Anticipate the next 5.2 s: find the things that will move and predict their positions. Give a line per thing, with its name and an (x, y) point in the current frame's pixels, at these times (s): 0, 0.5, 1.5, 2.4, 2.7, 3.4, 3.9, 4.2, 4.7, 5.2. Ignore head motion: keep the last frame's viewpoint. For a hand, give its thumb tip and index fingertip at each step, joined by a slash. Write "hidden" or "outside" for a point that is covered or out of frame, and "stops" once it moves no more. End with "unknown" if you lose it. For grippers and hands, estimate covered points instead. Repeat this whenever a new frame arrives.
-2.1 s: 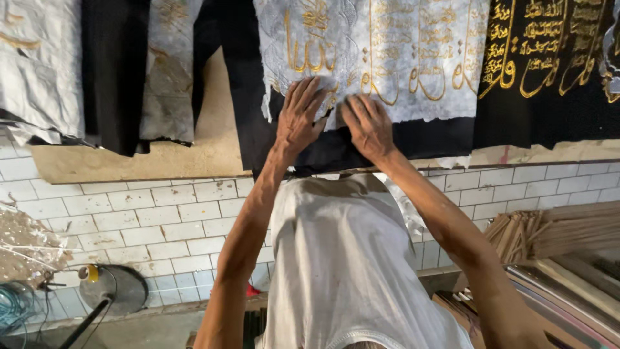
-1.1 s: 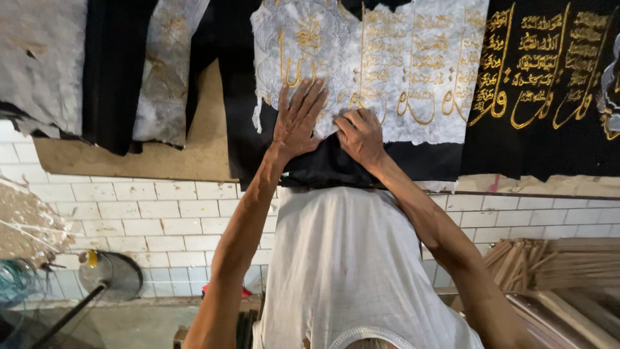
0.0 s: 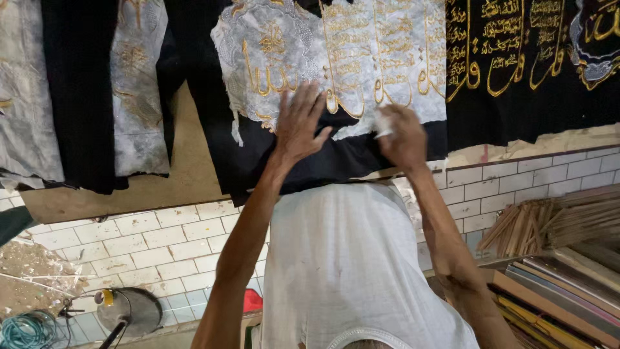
torn strip of white backing paper: (382, 124) (346, 143) (369, 105) (418, 114) (397, 100) (441, 159) hidden hidden hidden hidden
left hand: (332, 131)/(324, 90) (343, 113)/(340, 81) (361, 130)/(364, 86) (381, 124)/(386, 84) (383, 122)/(392, 91) (385, 126)/(397, 89) (385, 131)/(399, 90) (386, 130)/(398, 87) (387, 130)/(398, 92) (383, 129)/(393, 108)
right hand: (382, 127)/(383, 109) (357, 137)/(353, 136) (373, 113)/(368, 101) (409, 120)/(426, 104) (398, 110)/(413, 93) (454, 165)/(458, 156) (448, 156)/(449, 143) (443, 110)/(442, 109) (453, 187)/(455, 184) (393, 128)/(398, 108)

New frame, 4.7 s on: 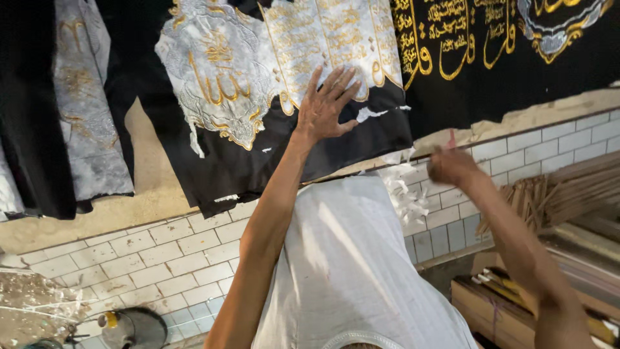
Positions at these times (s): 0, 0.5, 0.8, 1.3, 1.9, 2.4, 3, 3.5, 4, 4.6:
black cloth panel with gold calligraphy: (273, 58) (273, 58) (273, 58) (273, 58) (273, 58) (273, 58) (270, 49) outside outside outside
left hand: (355, 124)/(361, 86) (351, 124)/(358, 102) (352, 130)/(360, 96) (355, 142)/(364, 92) (275, 178)/(253, 144) (232, 200)/(201, 182) (208, 183)/(201, 178) (223, 172)/(197, 160) (260, 179)/(231, 161) (242, 187)/(228, 172)
right hand: (431, 174)/(433, 171) (360, 122)/(362, 101) (367, 121)/(368, 118) (421, 150)/(418, 149) (403, 154)/(410, 158) (409, 188)/(409, 170) (231, 179)/(218, 168) (599, 59)/(606, 48) unknown

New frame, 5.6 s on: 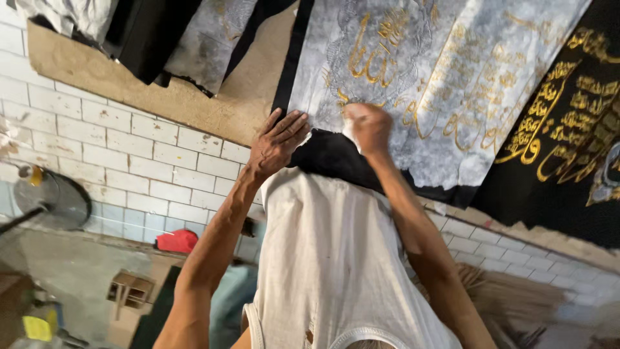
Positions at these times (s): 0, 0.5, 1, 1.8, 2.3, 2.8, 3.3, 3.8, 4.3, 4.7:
torn strip of white backing paper: (351, 126) (359, 148) (382, 137) (386, 157) (412, 176) (443, 172) (443, 173) (486, 187) (426, 231) hidden
left hand: (292, 142)/(308, 126) (347, 143)/(362, 117) (350, 142)/(361, 115) (377, 136)/(400, 115) (386, 154)/(411, 116) (387, 162)/(411, 119) (413, 178)/(442, 148) (411, 185)/(443, 153) (403, 167)/(429, 137) (374, 51)/outside
right hand: (356, 113)/(350, 109) (352, 159)/(364, 138) (383, 146)/(387, 136) (391, 156)/(401, 148) (412, 175)/(428, 165) (446, 173)/(455, 165) (430, 179)/(460, 171) (485, 195)/(497, 196) (416, 237)/(430, 228) (423, 85)/(434, 64)

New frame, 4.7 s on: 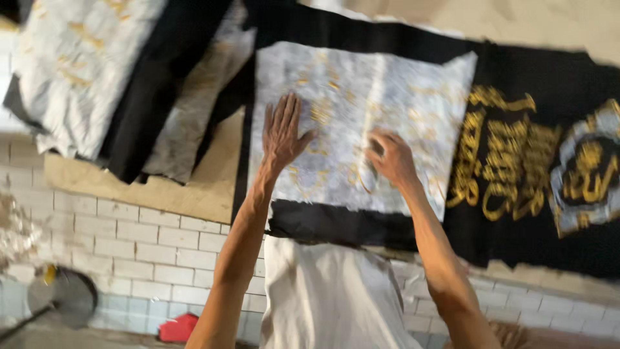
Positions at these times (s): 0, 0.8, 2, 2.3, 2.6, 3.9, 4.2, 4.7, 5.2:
torn piece of white backing paper: hidden (295, 82) (401, 117) (464, 116) (454, 91) (453, 105) (453, 92) (495, 81) (543, 69)
left hand: (317, 131)/(299, 97) (283, 55)/(288, 30) (334, 71)/(333, 43) (331, 71)/(328, 44) (382, 111)/(385, 77) (440, 117)/(447, 74) (440, 123)/(445, 70) (439, 125)/(444, 73) (424, 129)/(423, 85)
right hand: (365, 150)/(370, 133) (291, 81)/(303, 83) (395, 109)/(398, 107) (478, 112)/(491, 116) (440, 98)/(451, 74) (462, 125)/(460, 114) (455, 86)/(450, 82) (474, 71)/(474, 72) (553, 65)/(558, 63)

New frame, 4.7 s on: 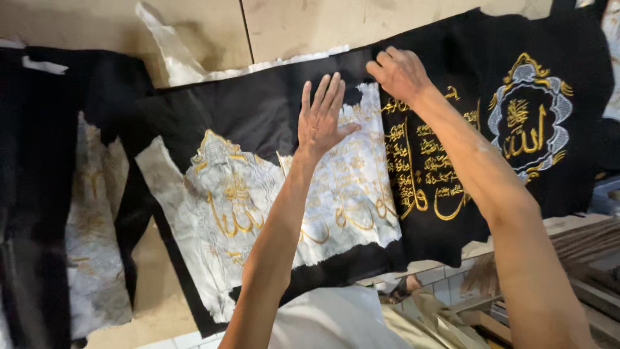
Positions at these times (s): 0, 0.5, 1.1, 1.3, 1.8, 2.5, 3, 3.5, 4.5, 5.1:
torn piece of white backing paper: (398, 65) (439, 37) hidden hidden hidden hidden hidden hidden hidden hidden
long strip of white backing paper: (176, 208) (176, 208) (176, 208) (176, 208) (176, 208) (176, 208) (176, 208) (167, 162) (211, 180) (196, 191)
left hand: (362, 129)/(343, 77) (349, 139)/(328, 97) (328, 150)/(305, 101) (329, 150)/(306, 86) (332, 153)/(308, 91) (235, 268)/(195, 259) (205, 202)/(164, 199) (209, 155)/(200, 151) (211, 94)/(181, 79) (196, 102)/(178, 104)
right hand: (372, 64)/(372, 67) (447, 32)/(451, 26) (359, 156)/(362, 135) (318, 110)/(321, 80) (418, 109)/(421, 110) (319, 219)/(322, 202) (214, 192)/(208, 162) (161, 134)/(177, 132) (226, 140)/(219, 135) (195, 130)/(197, 125)

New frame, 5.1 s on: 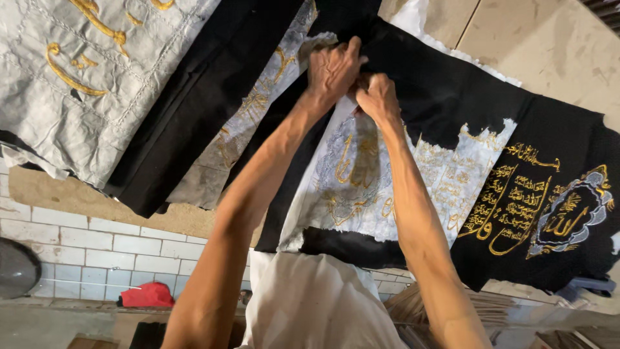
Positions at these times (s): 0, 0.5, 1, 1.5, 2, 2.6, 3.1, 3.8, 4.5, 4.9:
black cloth panel with gold calligraphy: (397, 165) (399, 164) (398, 165) (398, 165) (398, 165) (398, 165) (398, 165) (398, 165) (389, 171) (395, 185)
long strip of white backing paper: (334, 131) (324, 152) (304, 166) (297, 197) (295, 223) (299, 228) hidden hidden hidden hidden
left hand: (371, 50)/(357, 41) (356, 46)/(361, 43) (334, 108)/(340, 72) (331, 118)/(339, 85) (330, 139)/(331, 94) (318, 150)/(308, 120) (307, 157)/(309, 136) (279, 219)/(260, 204) (269, 236)/(259, 229) (288, 249)/(286, 238)
right hand: (352, 74)/(352, 70) (336, 146)/(334, 151) (320, 127)/(317, 119) (316, 168)/(316, 155) (308, 197)/(311, 195) (307, 197)/(307, 196) (394, 276)/(394, 274) (318, 227)/(318, 211) (300, 244)/(292, 225) (303, 234)/(305, 219)

